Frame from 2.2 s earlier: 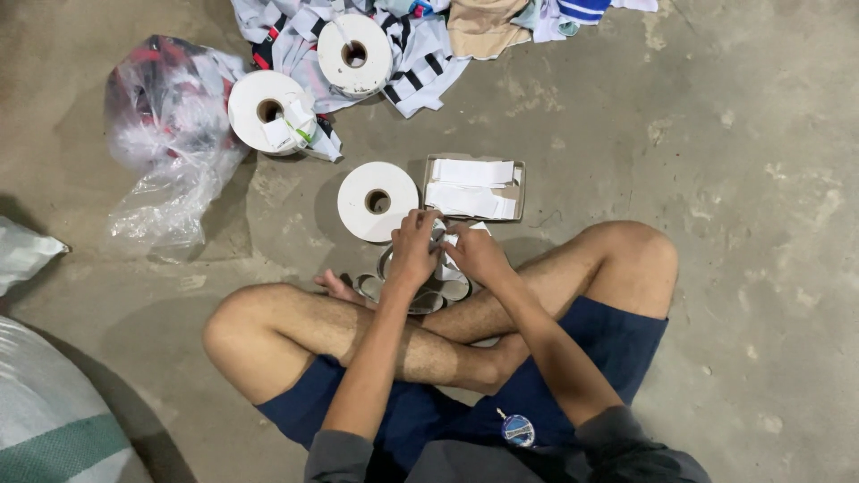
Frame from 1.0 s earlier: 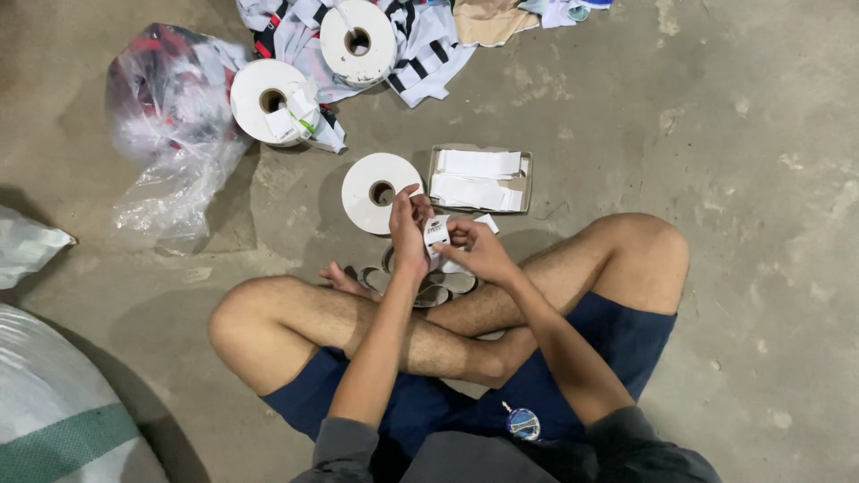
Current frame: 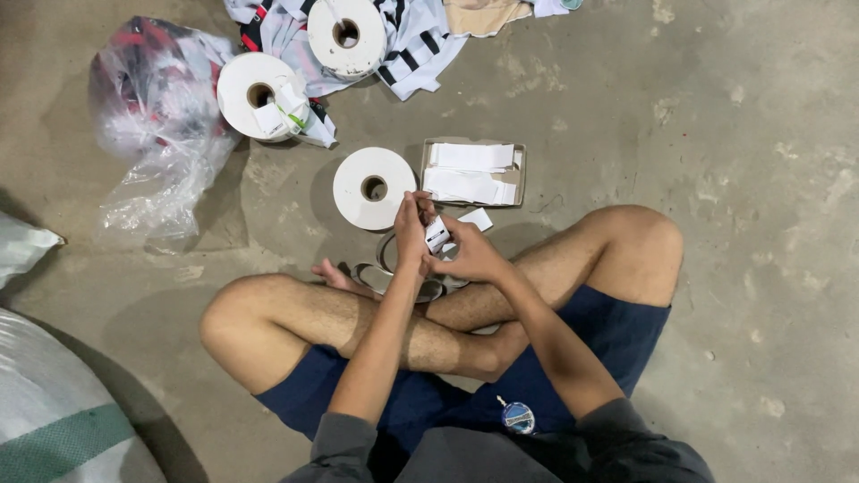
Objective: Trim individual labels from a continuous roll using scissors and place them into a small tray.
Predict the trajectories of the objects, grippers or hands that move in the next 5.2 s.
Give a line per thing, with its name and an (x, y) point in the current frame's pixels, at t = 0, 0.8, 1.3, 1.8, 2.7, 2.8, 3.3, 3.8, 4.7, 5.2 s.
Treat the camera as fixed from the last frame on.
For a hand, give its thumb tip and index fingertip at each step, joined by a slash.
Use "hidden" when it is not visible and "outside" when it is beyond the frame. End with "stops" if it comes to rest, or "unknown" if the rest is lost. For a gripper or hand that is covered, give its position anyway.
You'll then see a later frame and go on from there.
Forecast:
white printed label strip: (436, 239) (451, 235) (457, 235) (454, 229) (456, 230) (456, 229) (456, 232) (454, 235) (454, 234) (442, 257)
left hand: (407, 191)/(429, 195) (452, 212)/(442, 202) (452, 217)/(447, 208) (453, 215)/(444, 202) (453, 211)/(451, 203) (454, 210)/(452, 204) (455, 208)/(455, 204) (456, 210)/(456, 208) (451, 209)/(454, 202) (436, 209)/(438, 202)
right hand: (421, 260)/(432, 240) (449, 204)/(440, 203) (450, 230)/(452, 210) (462, 213)/(474, 193) (463, 214)/(466, 205) (463, 214)/(465, 205) (463, 213)/(466, 205) (459, 214)/(462, 208) (462, 213)/(463, 205) (413, 280)/(422, 225)

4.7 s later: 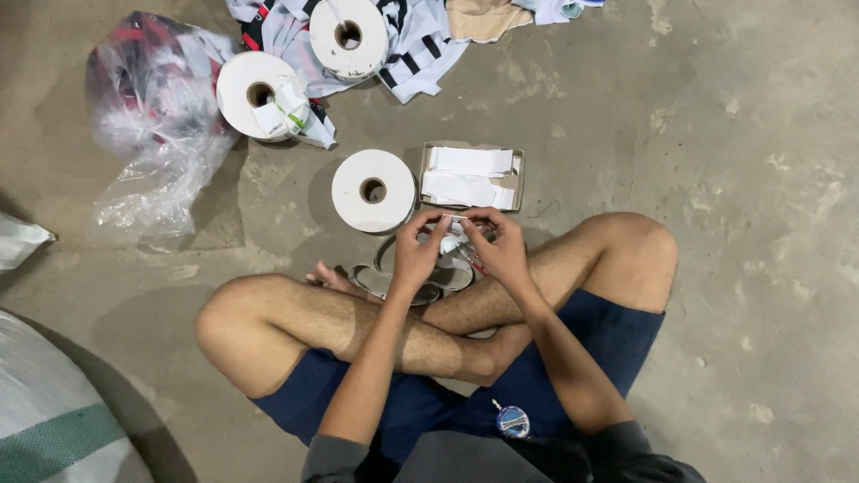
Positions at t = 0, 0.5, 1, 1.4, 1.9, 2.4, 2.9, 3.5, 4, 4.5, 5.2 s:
white printed label strip: (452, 243) (440, 265) (445, 262) (453, 241) stops
right hand: (460, 221)/(461, 213) (410, 288)/(420, 234) (428, 268)/(433, 247) (460, 219)/(462, 213) (461, 216)/(463, 212) (463, 216)/(463, 213) stops

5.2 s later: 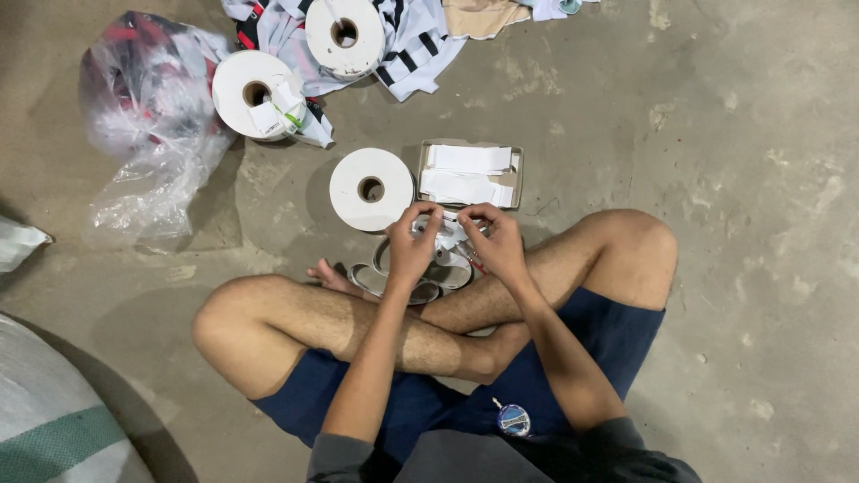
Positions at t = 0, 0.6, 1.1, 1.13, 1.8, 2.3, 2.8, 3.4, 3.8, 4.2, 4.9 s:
white printed label strip: (450, 237) (433, 238) (425, 243) (424, 242) (433, 238) (436, 240) stops
red-handled thread snips: (474, 260) (471, 249) (469, 241) (467, 239) (473, 225) stops
left hand: (441, 209)/(441, 206) (422, 204)/(423, 202) (404, 203)/(407, 201) (403, 201)/(407, 200) (423, 204)/(426, 207) (424, 204)/(428, 204) (425, 204)/(427, 202) (430, 205)/(432, 201) stops
right hand: (457, 217)/(458, 214) (464, 245)/(471, 242) (471, 248)/(478, 249) (473, 247)/(478, 248) (460, 230)/(464, 200) (454, 232)/(462, 215) (458, 230)/(468, 216) (456, 228)/(468, 217) (459, 228)/(474, 219) stops

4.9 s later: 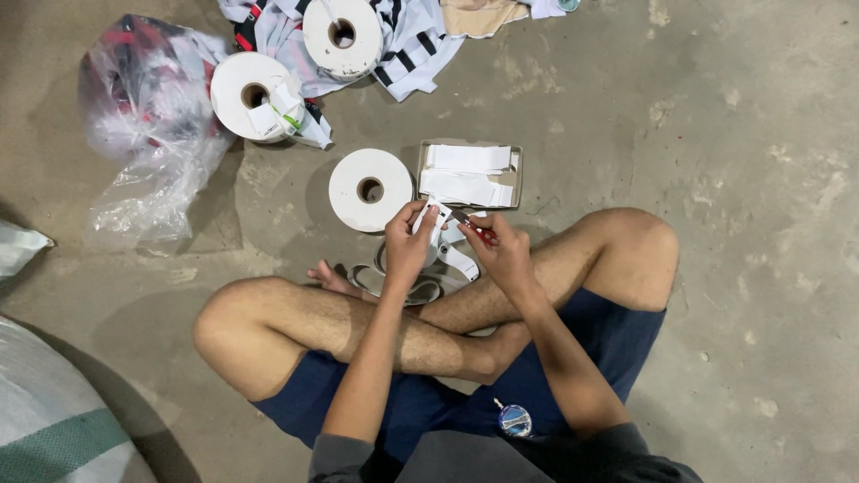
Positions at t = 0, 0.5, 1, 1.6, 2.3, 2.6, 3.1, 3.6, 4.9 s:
red-handled thread snips: (474, 228) (474, 229) (477, 231) (478, 231) (477, 232) (478, 233) (478, 232) (480, 232) (519, 203)
left hand: (433, 206)/(435, 203) (436, 209)/(439, 206) (438, 210)/(440, 207) (445, 215)/(446, 209) (444, 216)/(445, 211) (445, 216)/(445, 209) (449, 220)/(450, 214) (456, 222)/(455, 217) (455, 222)/(450, 223)
right hand: (462, 231)/(473, 224) (461, 231)/(474, 225) (463, 232)/(475, 224) (463, 231)/(476, 225) (462, 233)/(476, 225) (462, 232)/(474, 226) (463, 232)/(476, 225) (465, 229)/(476, 224) (494, 196)/(495, 199)

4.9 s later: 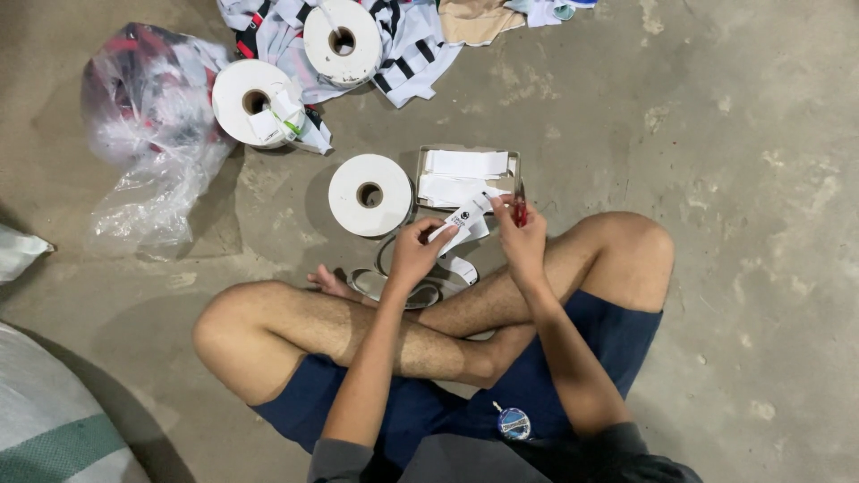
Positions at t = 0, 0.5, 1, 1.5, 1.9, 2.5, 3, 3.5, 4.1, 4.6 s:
white printed label strip: (450, 251) (449, 251) (445, 243) (451, 236) (444, 239) (454, 234) (452, 237) (452, 236) (455, 239) (455, 242)
red-handled thread snips: (519, 208) (481, 163) (484, 186) (488, 213) (475, 233) (494, 214) stops
single white printed label: (468, 212) (450, 166) (457, 165) (467, 163) stops
left hand: (456, 227)/(451, 228) (460, 238)/(456, 233) (437, 215)/(440, 218) (432, 211)/(422, 187) (411, 205)/(436, 225) (455, 225)/(452, 223) (450, 224)/(442, 209) (442, 218)/(427, 192) (451, 223)/(448, 214) (450, 223)/(448, 214)
right hand: (494, 201)/(495, 204) (468, 166)/(472, 162) (487, 159)/(489, 161) (468, 212)/(471, 211) (450, 235)/(455, 228) (465, 221)/(476, 207) (460, 224)/(472, 211) (462, 222)/(473, 211) (467, 217)/(477, 203) (458, 226)/(462, 219)

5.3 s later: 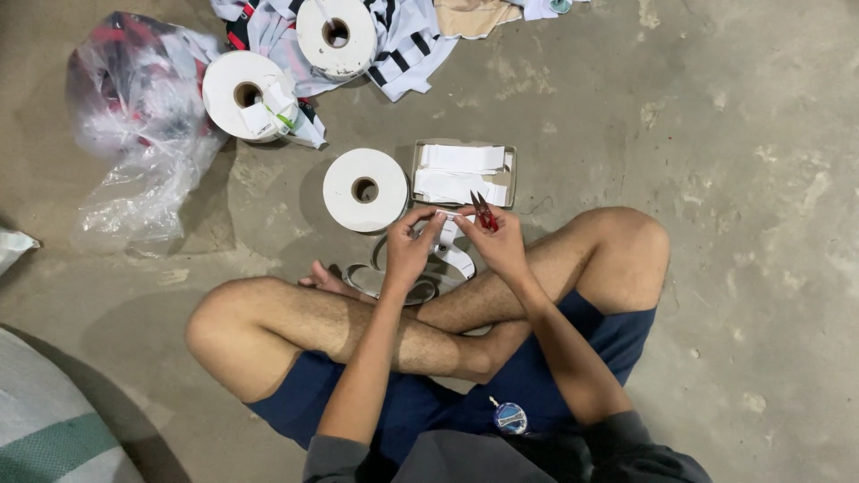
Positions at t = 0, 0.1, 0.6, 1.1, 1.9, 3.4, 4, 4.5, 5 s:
white printed label strip: (448, 239) (448, 240) (439, 234) (427, 239) (434, 237) stops
red-handled thread snips: (483, 212) (483, 213) (478, 214) (459, 223) stops
left hand: (444, 215)/(441, 208) (443, 215)/(442, 209) (426, 206)/(429, 202) (408, 198)/(412, 198) (424, 206)/(425, 201) (434, 212)/(430, 205) (437, 215)/(432, 205) (439, 218)/(435, 209) (444, 219)/(440, 213)

